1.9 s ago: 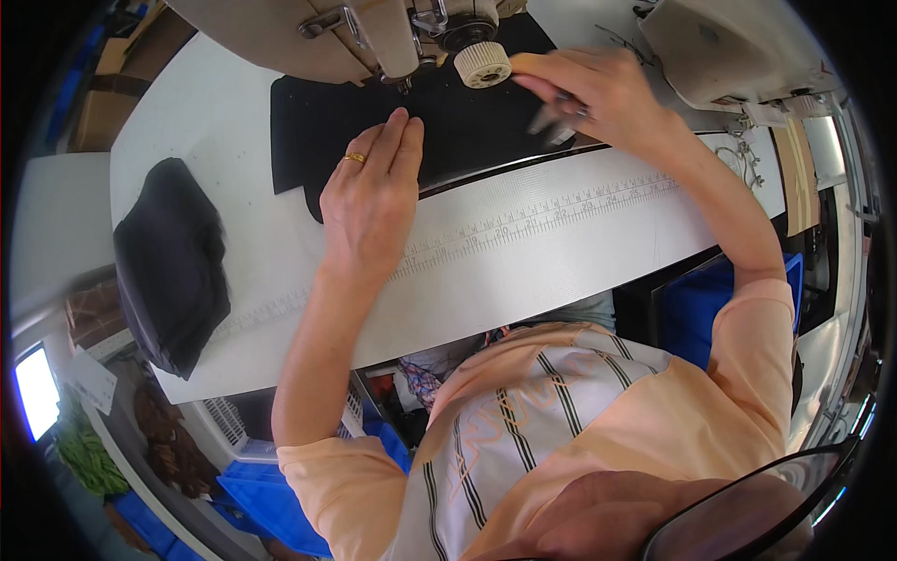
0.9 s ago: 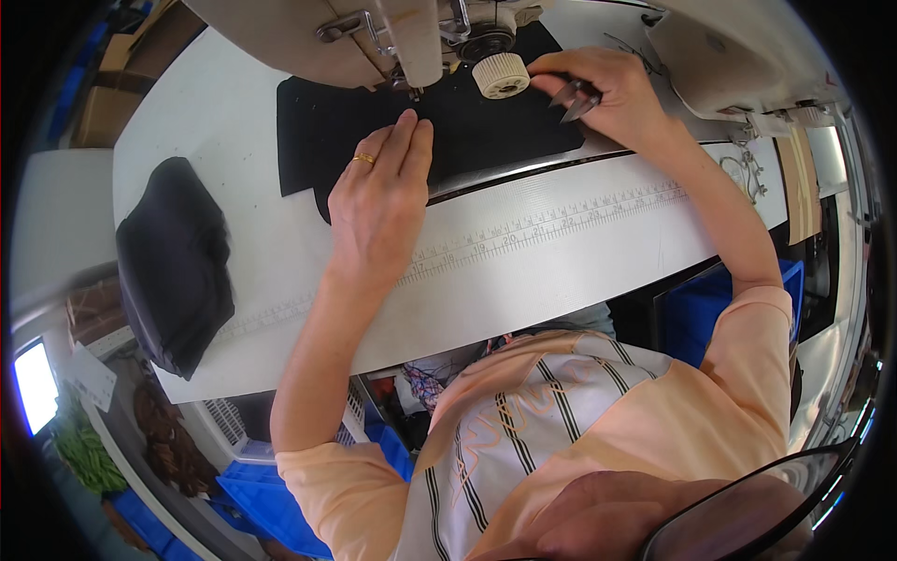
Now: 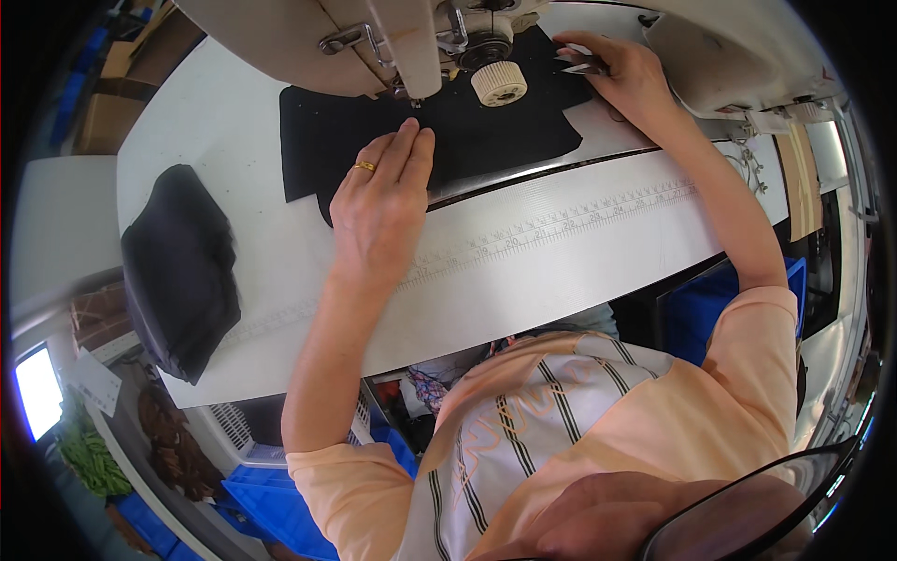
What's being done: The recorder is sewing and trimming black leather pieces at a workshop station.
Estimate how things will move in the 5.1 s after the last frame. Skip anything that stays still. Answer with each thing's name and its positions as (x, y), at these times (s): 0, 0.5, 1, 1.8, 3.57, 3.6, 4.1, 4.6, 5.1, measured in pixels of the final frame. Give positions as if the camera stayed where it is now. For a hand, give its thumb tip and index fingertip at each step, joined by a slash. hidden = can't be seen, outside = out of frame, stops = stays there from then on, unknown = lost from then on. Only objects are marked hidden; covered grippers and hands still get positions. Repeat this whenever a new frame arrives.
metal thread snips with black handle: (582, 63) (592, 43) (606, 47) (622, 64) (548, 197) (537, 206) (448, 282) (448, 282) (499, 195)
black perforated leather piece: (435, 126) (432, 121) (428, 116) (410, 291) stops
left hand: (407, 169)/(421, 132) (406, 166)/(419, 129) (402, 173)/(417, 126) (395, 353)/(379, 341) (381, 419)/(376, 414) (393, 419)/(387, 413) (427, 361)/(421, 344) (426, 361)/(422, 344) (453, 362)/(449, 325)
right hand: (574, 57)/(553, 35) (588, 46)/(570, 23) (596, 49)/(582, 27) (589, 67)/(596, 39) (528, 221)/(538, 190) (522, 232)/(532, 200) (446, 301)/(454, 267) (448, 296)/(455, 266) (483, 214)/(496, 189)

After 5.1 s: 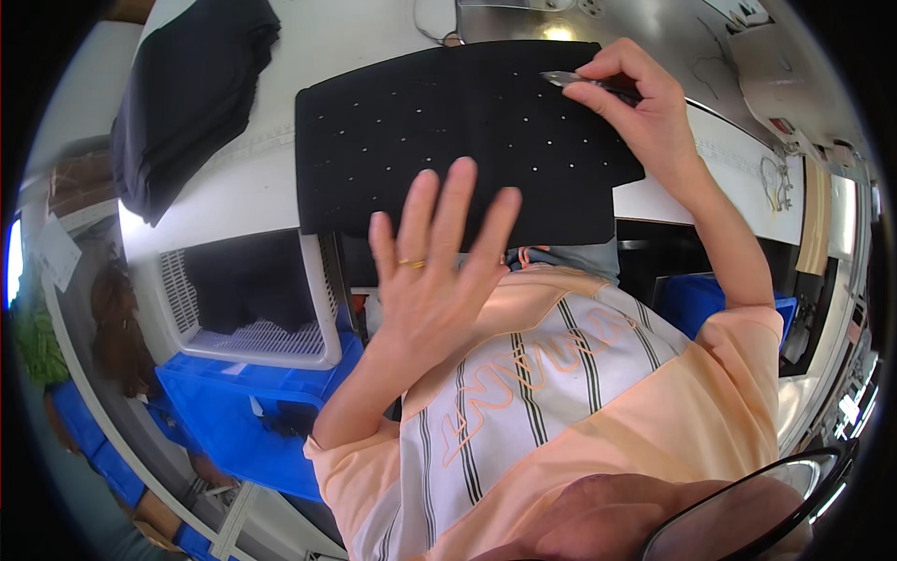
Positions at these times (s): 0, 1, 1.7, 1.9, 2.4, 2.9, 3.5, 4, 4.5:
metal thread snips with black handle: (586, 84) (254, 47) (373, 59) (420, 71) (549, 125) (690, 226) (670, 245) (736, 182) (628, 236)
black perforated leather piece: (460, 143) (307, 414) (281, 444) (281, 444) hidden hidden hidden hidden hidden
black perforated leather piece: hidden hidden hidden (225, 116) (358, 109) (549, 108) (539, 107) (543, 95) (540, 94)
black perforated leather piece: hidden hidden hidden hidden (464, 187) (323, 143) (198, 69) stops
left hand: (480, 243)/(498, 189) (324, 410)/(321, 395) (253, 414)/(254, 407) (263, 317)/(229, 305) (407, 209)/(401, 161) (245, 174)/(206, 187) (244, 155)/(190, 104) (539, 193)/(536, 133) (551, 216)/(540, 136)
right hand: (566, 94)/(583, 80) (253, 58)/(241, 57) (222, 24)/(228, 24) (370, 102)/(348, 98) (508, 134)/(501, 132) (669, 204)/(664, 193) (660, 224)/(653, 202) (711, 160)/(692, 131) (609, 206)/(610, 181)

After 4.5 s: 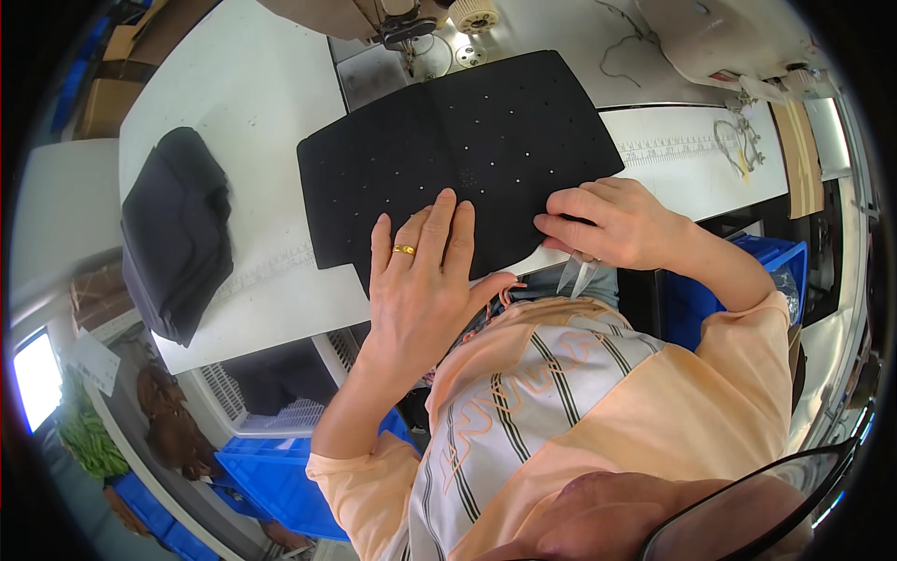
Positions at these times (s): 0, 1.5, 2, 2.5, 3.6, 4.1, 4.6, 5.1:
metal thread snips with black handle: (579, 269) hidden hidden hidden (649, 68) (671, 59) (433, 202) (465, 220)
black perforated leather piece: (457, 165) (426, 84) (426, 84) (425, 84) (423, 67) (399, 247) stops
left hand: (500, 274)/(464, 210) (408, 115)/(415, 85) (388, 123)/(417, 82) (391, 129)/(420, 86) (397, 118)/(415, 78) (413, 336)/(404, 304) (371, 291)/(361, 285) (377, 247)/(374, 241)

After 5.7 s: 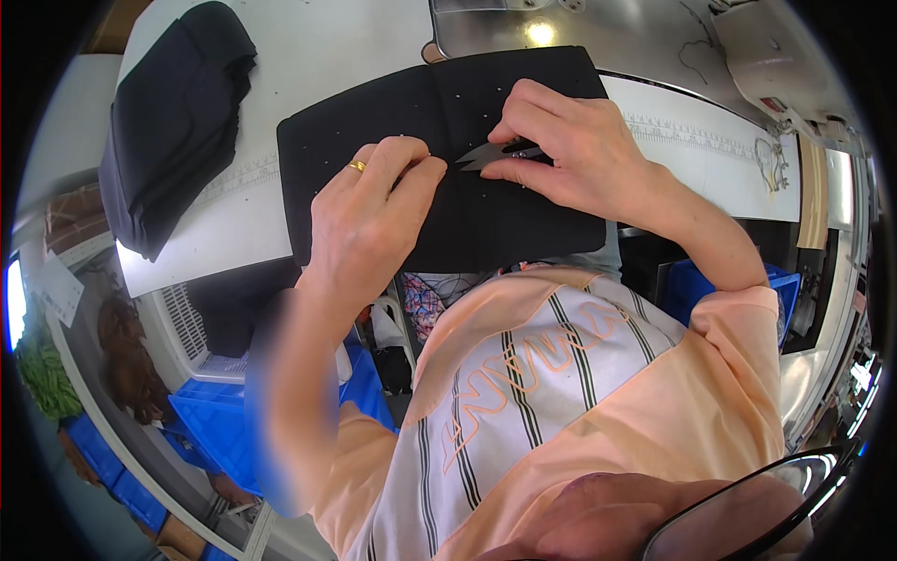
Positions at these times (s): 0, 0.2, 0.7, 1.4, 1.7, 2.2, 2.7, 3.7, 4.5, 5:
metal thread snips with black handle: (499, 153) (494, 161) (483, 161) (588, 133) (504, 152) (503, 154) (504, 150) (500, 153) (654, 69) (565, 78)
black perforated leather piece: (446, 164) (446, 164) (446, 164) (458, 151) (453, 152) (456, 154) (457, 154) (458, 152) (462, 149) (177, 435)
left hand: (426, 177)/(435, 165) (431, 181)/(435, 170) (428, 177)/(429, 167) (468, 256)/(465, 223) (470, 244)/(466, 211) (469, 246)/(469, 212) (466, 244)/(468, 212) (461, 241)/(466, 212) (495, 250)/(514, 213) (193, 498)/(175, 486)
right hand: (493, 173)/(511, 140) (496, 177)/(508, 146) (485, 174)/(504, 149) (575, 146)/(588, 115) (499, 170)/(514, 137) (502, 170)/(515, 140) (500, 165)/(513, 138) (499, 167)/(513, 142) (637, 77)/(643, 61) (513, 94)/(514, 83)

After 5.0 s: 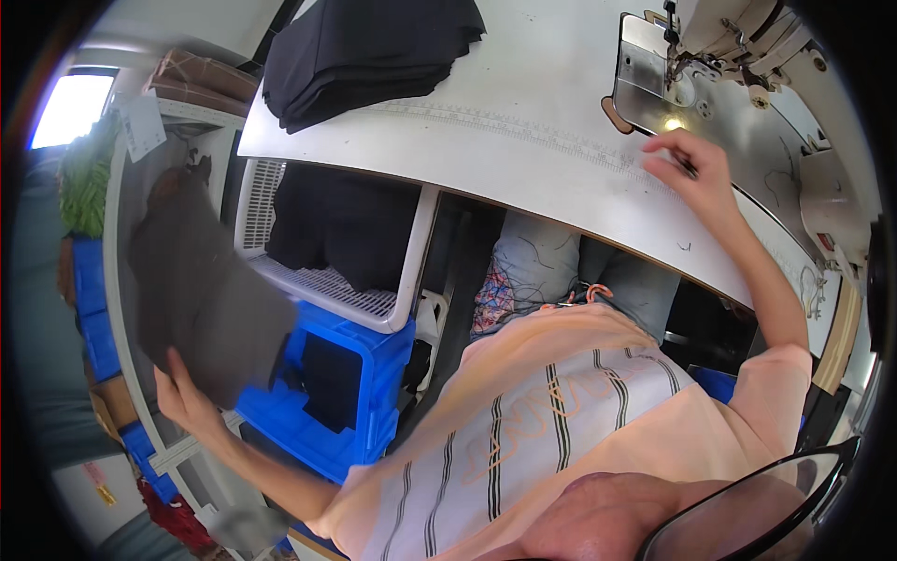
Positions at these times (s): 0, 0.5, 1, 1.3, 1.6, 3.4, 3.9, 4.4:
metal thread snips with black handle: (684, 163) (417, 45) (560, 128) (650, 212) (717, 302) hidden hidden hidden
black perforated leather piece: (207, 288) (334, 377) (344, 367) (304, 397) hidden hidden hidden hidden
black perforated leather piece: (370, 42) (370, 42) (427, 40) (446, 84) (605, 197) (656, 104) stops
left hand: (181, 351)/(170, 330) (345, 389)/(340, 375) (358, 390)/(349, 372) (358, 306)/(316, 285) (573, 238)/(613, 210) (632, 109)/(660, 100) (635, 115)/(659, 100) (632, 119)/(660, 106)
right hand: (647, 159)/(649, 152) (415, 44)/(401, 32) (408, 11)/(416, 6) (606, 118)/(581, 106) (711, 281)/(709, 263) unknown

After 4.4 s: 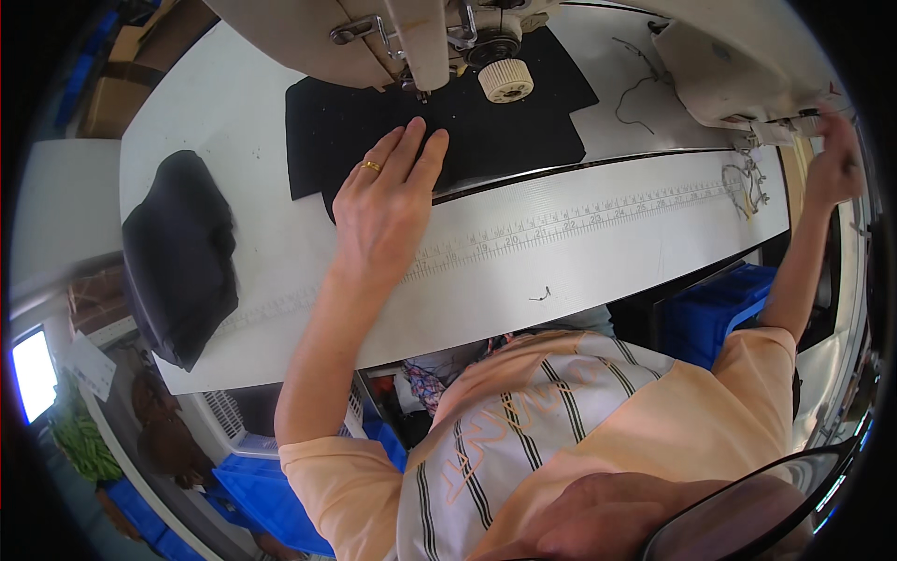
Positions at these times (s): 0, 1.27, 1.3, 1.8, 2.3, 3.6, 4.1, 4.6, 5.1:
metal thread snips with black handle: hidden (680, 113) (681, 113) (500, 251) (430, 279) (482, 239) (572, 179) (612, 142) hidden
black perforated leather piece: (439, 122) (428, 174) (422, 196) (406, 293) (406, 293) (406, 293) (406, 293) (294, 296) (365, 483)
left hand: (417, 173)/(436, 135) (405, 232)/(422, 186) (406, 265)/(421, 219) (382, 347)/(372, 341) (410, 301)/(393, 281) (368, 387)/(370, 388) (440, 375)/(427, 354) (281, 412)/(267, 395) (387, 488)/(371, 475)

